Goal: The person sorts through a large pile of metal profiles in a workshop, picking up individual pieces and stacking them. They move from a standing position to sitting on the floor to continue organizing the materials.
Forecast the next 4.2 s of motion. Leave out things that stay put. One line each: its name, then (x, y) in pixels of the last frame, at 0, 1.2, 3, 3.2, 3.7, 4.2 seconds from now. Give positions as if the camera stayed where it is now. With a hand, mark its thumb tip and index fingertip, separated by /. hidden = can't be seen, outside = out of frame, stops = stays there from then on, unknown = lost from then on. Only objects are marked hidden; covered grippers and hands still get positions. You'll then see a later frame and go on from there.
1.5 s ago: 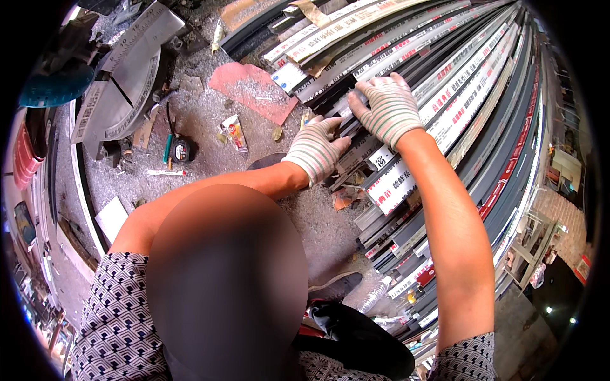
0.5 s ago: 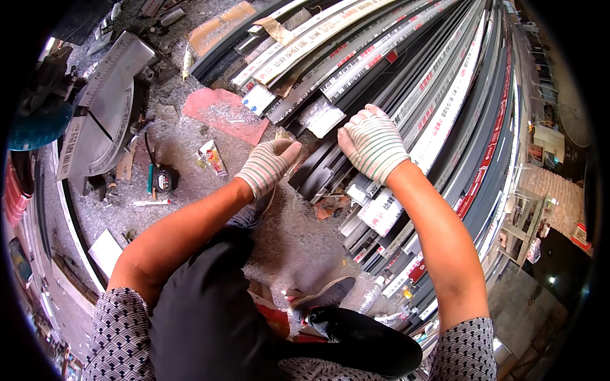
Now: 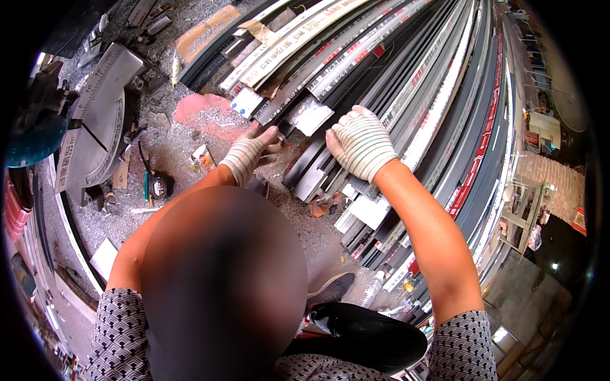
clear plastic wrapper: (311, 115) (311, 115) (351, 115) (347, 118) (360, 158) (290, 248)
wide dark grey metal profile: (357, 74) (359, 74) (380, 73) (384, 70) (379, 82) (393, 71)
narrow grey profile with printed film: (367, 46) (367, 46) (392, 38) (394, 38) (388, 43) (411, 43)
left hand: (276, 128)/(273, 130) (278, 113)/(287, 117) (306, 117)/(306, 108) (308, 120)/(308, 110) (303, 115)/(300, 107) (334, 132)/(326, 117)
right hand: (332, 136)/(345, 140) (327, 133)/(335, 133) (382, 101)/(342, 92) (374, 90)/(353, 87) (386, 140)/(380, 154) (389, 106)/(349, 90)

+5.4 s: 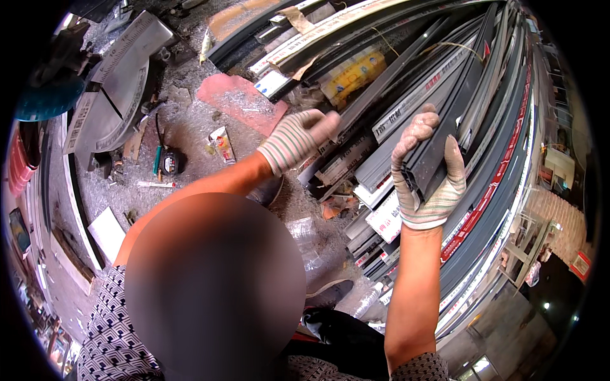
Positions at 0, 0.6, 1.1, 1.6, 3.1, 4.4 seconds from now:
wide dark grey metal profile: (456, 100) (458, 102) (458, 107) (448, 99) (436, 105) (409, 76)
narrow grey profile with printed film: (475, 84) (480, 88) (479, 93) (470, 85) (460, 68) (465, 79)
dark profile with white film and red lettering: (334, 29) (343, 28) (349, 26) (322, 17) (455, 43) (441, 29)
left hand: (338, 121)/(331, 128) (306, 74)/(302, 77) (297, 65)/(296, 66) (274, 34)/(277, 39) (360, 80)/(364, 101) (325, 72)/(323, 92)
right hand: (456, 144)/(432, 106) (451, 144)/(427, 107) (449, 143)/(425, 109) (447, 135)/(419, 105) (393, 113)/(373, 102) (419, 112)/(416, 117)

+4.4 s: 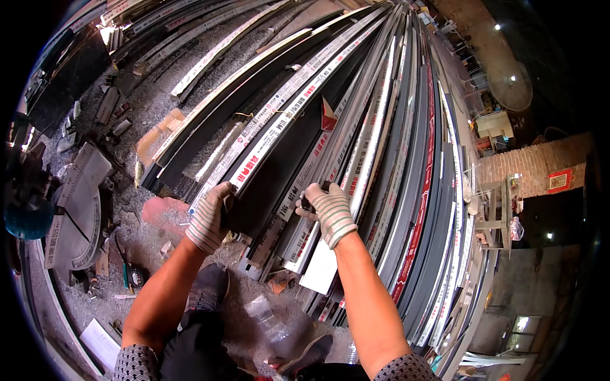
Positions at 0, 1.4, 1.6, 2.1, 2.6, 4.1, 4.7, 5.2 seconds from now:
wide dark grey metal profile: (291, 157) (283, 161) (283, 159) (293, 154) (288, 155) (300, 145) (300, 146) (304, 134)
narrow grey profile with printed film: (341, 133) (332, 146) hidden hidden hidden hidden hidden hidden
dark profile with white film and red lettering: (288, 116) (274, 125) (275, 124) (281, 128) (268, 129) (290, 125) stops
left hand: (225, 182)/(230, 198) (223, 180)/(226, 184) (219, 173)/(224, 180) (231, 177)/(235, 189) (229, 182)/(229, 189) (254, 210)/(253, 197) (262, 226)/(253, 217) (253, 221)/(251, 208)
right hand: (310, 183)/(311, 187) (297, 195)/(321, 188) (287, 191)/(290, 196) (271, 182)/(264, 178) (281, 184)/(276, 180) (275, 184)/(263, 182) (256, 160)/(259, 170) (241, 161)/(271, 162)

